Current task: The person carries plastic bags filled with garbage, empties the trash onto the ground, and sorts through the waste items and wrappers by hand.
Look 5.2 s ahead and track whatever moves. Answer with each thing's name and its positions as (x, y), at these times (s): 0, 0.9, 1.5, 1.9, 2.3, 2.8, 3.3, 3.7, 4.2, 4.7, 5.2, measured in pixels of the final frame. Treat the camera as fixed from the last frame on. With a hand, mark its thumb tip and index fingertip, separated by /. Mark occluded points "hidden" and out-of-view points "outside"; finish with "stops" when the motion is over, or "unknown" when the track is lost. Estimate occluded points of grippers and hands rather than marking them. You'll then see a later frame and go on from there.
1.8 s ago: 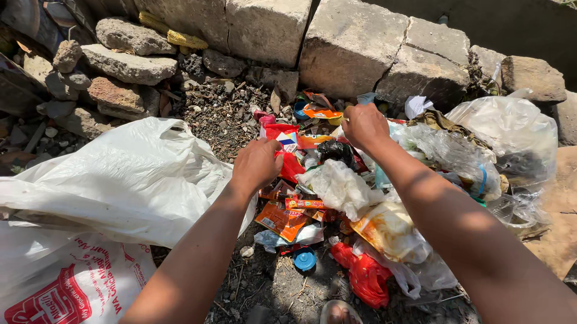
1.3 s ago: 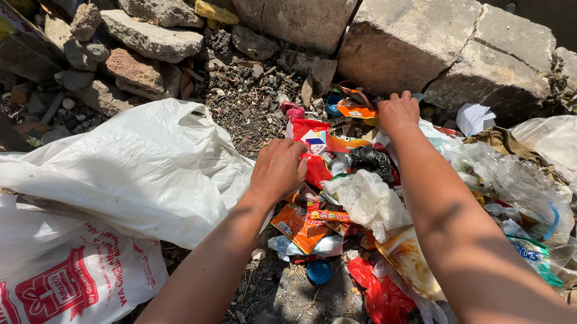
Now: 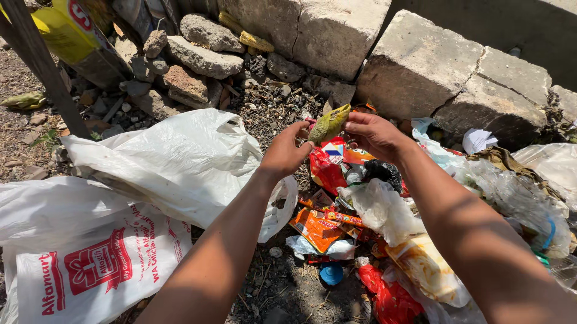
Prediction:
green leaf wrapper: (328, 124) (315, 130) (311, 134) (307, 137) (241, 6) (247, 26) stops
yellow corn cob: hidden hidden hidden hidden hidden hidden hidden (401, 219) (401, 219) (382, 193) (391, 197)
crumpled white plastic wrap: (382, 209) (382, 209) (382, 209) (382, 209) (382, 209) (382, 209) (382, 209) (363, 246) (363, 270) stops
small black plastic bag: (383, 174) (383, 174) (383, 174) (383, 174) (383, 174) (383, 174) (383, 174) (383, 174) (383, 174) (362, 167) (357, 164)
left hand: (312, 144)/(306, 126) (310, 145)/(309, 141) (297, 138)/(299, 145) (279, 138)/(275, 140) (268, 138)/(265, 140) (321, 155)/(316, 151) (326, 167)/(323, 155) (321, 186)/(321, 175) (359, 198)/(374, 190) (336, 196)/(350, 181) (324, 179)/(333, 167)
right hand: (347, 125)/(337, 121) (329, 130)/(327, 133) (334, 132)/(328, 136) (323, 127)/(315, 133) (280, 56)/(278, 67) (351, 205)/(350, 201) (383, 226)/(395, 193) (384, 258)/(376, 246) (383, 239)/(387, 235) (380, 216)/(393, 210) (394, 207)/(408, 215)

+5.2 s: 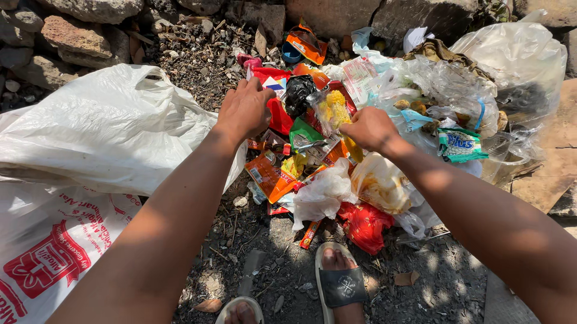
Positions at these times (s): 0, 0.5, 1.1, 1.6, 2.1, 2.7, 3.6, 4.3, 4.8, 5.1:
yellow corn cob: (339, 117) (311, 106) (317, 112) (316, 87) (228, 57) outside outside hidden hidden hidden
clear plastic bag with blue strip: (453, 92) (453, 92) (453, 92) (453, 92) (453, 92) (453, 92) (457, 89) (479, 64) (487, 67) (470, 85)
left hand: (265, 113)/(272, 98) (291, 96)/(280, 88) (298, 106)/(299, 108) (282, 115)/(271, 112) (222, 111)/(215, 105) (246, 107)/(241, 99) (340, 109)/(337, 104) (425, 116)/(423, 99) (410, 104)/(406, 93) (400, 99)/(396, 88)
right hand: (344, 127)/(358, 131) (314, 109)/(316, 117) (317, 114)/(321, 122) (317, 80)/(311, 86) (212, 40)/(215, 45) (257, 84)/(261, 79) (505, 105)/(505, 97) (490, 112)/(497, 90) (479, 102)/(509, 75) (468, 126)/(474, 108)

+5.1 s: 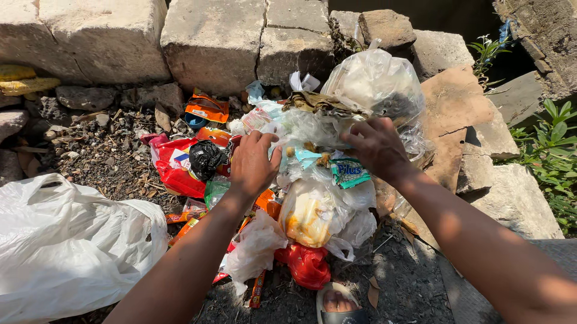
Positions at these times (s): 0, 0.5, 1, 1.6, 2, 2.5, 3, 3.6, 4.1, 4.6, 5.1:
clear plastic bag with blue strip: (320, 128) (381, 97) (441, 114) (455, 153) (456, 194) stops
teal Pilus snack packet: (350, 172) (350, 172) (350, 172) (350, 172) (350, 172) (422, 156) (435, 170) (435, 170) hidden hidden hidden
sauce-stained foam box in plastic bag: (311, 214) (311, 214) (311, 214) (311, 214) (311, 214) (311, 214) (311, 214) (307, 176) (335, 149) (396, 141) (407, 149)
left hand: (280, 149)/(276, 139) (278, 150)/(273, 140) (285, 155)/(280, 146) (278, 158)/(272, 148) (275, 162)/(271, 152) (268, 170)/(265, 158) (258, 180)/(254, 168) (252, 170)/(247, 162) (241, 169)/(238, 160) stops
right hand: (348, 153)/(343, 138) (409, 111)/(412, 107) (466, 134)/(471, 131) (487, 155)/(487, 151) (448, 160)/(469, 139) (415, 181)/(402, 167) (341, 232)/(332, 218) (346, 177)/(347, 165) (374, 148)/(371, 145) (433, 139)/(434, 139) (446, 139)/(454, 140)

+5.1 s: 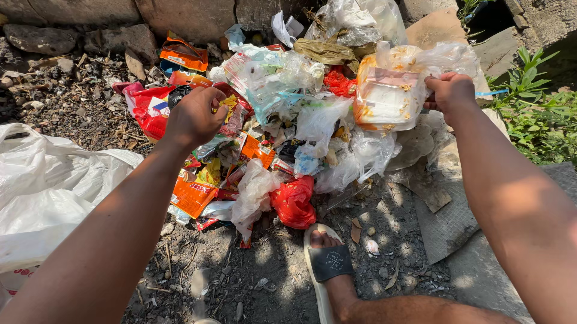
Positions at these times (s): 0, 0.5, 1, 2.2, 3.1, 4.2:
sauce-stained foam box in plastic bag: (389, 92) (388, 97) (387, 108) stops
crumpled red plastic bag: (294, 202) (294, 202) (294, 202) (293, 194) (341, 179) (404, 197)
crumpled white plastic wrap: (253, 194) (253, 194) (253, 194) (259, 195) (246, 145) (244, 140)
left hand: (226, 106)/(221, 97) (228, 111)/(224, 101) (237, 122)/(230, 114) (254, 193)/(240, 185) (236, 149)/(227, 146) (320, 164)/(328, 144)
right hand: (427, 79)/(434, 80) (438, 89)/(446, 88) (443, 106)/(456, 102) (303, 205)/(308, 199) (369, 183)/(362, 177) (443, 200)/(442, 193)

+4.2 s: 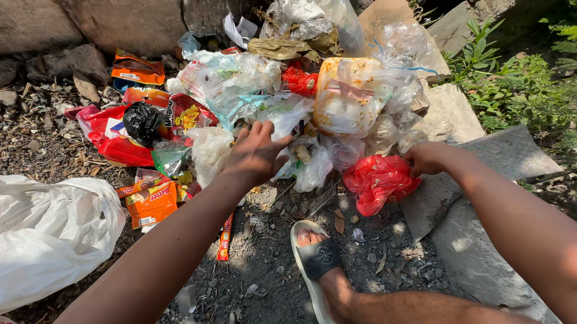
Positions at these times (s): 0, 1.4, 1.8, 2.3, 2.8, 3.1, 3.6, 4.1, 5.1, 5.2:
sauce-stained foam box in plastic bag: (348, 95) (349, 98) (345, 98) (362, 84) (377, 62) (382, 62) (377, 98) (376, 93) stops
crumpled red plastic bag: (379, 181) (391, 210) stops
left hand: (286, 161)/(291, 140) (293, 152)/(294, 129) (284, 149)/(284, 126) (275, 154)/(276, 133) (270, 155)/(276, 135) (271, 156)/(274, 134) (270, 158)/(276, 136) (264, 151)/(270, 128) (209, 143)/(205, 126) (205, 144)/(200, 123)
right hand: (415, 178)/(414, 171) (368, 106)/(378, 98) (370, 104)/(374, 101) (395, 66)/(399, 71) (414, 43)/(420, 47) (416, 43)/(421, 49) (416, 88)/(414, 94) (331, 139)/(336, 119) (240, 119)/(233, 70) (237, 118)/(214, 72)

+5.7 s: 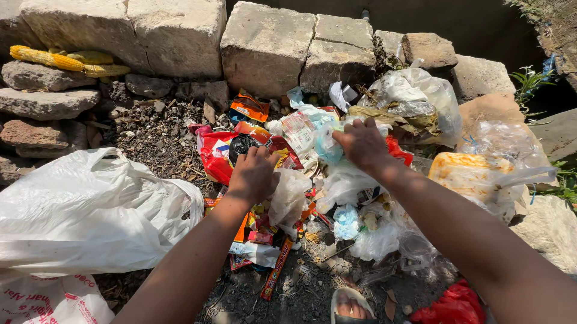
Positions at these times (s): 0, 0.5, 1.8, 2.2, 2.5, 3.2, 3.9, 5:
crumpled white plastic wrap: (288, 196) (288, 196) (293, 200) (293, 191) (276, 182) (235, 173) (219, 167) (284, 149)
blue face mask tangled in clear plastic: (332, 142) (393, 101) (391, 146) (391, 146) (391, 146) (391, 146) (391, 146) hidden
red and white wrapper: (217, 155) (217, 155) (217, 155) (217, 155) (221, 157) (194, 144) hidden (202, 150)
small black plastic bag: (242, 148) (242, 148) (256, 153) (261, 165) (251, 152) hidden hidden (245, 129)
dark red snack bag with yellow picture: (282, 156) (282, 156) (282, 156) (282, 156) (277, 148) (235, 138) (207, 131) (268, 117)
clear wrapper with red printed label: (298, 131) (298, 131) (298, 131) (298, 131) (298, 131) (299, 134) (310, 117) (347, 158)
clear plastic bag with green straw: (347, 184) (347, 184) (344, 194) (385, 210) (381, 204) (368, 205) stops
left hand: (277, 178)/(276, 156) (270, 169)/(270, 154) (293, 196)/(271, 163) (288, 194)/(273, 175) (268, 173)/(259, 161) (224, 163)/(212, 160) (207, 157)/(194, 154) (269, 149)/(262, 139)
right hand: (346, 142)/(339, 140) (408, 103)/(408, 99) (353, 199)/(341, 186) (402, 209)/(402, 212) (401, 217)/(396, 215) (324, 136)/(316, 135) (321, 130)/(309, 125) (319, 128)/(330, 100)

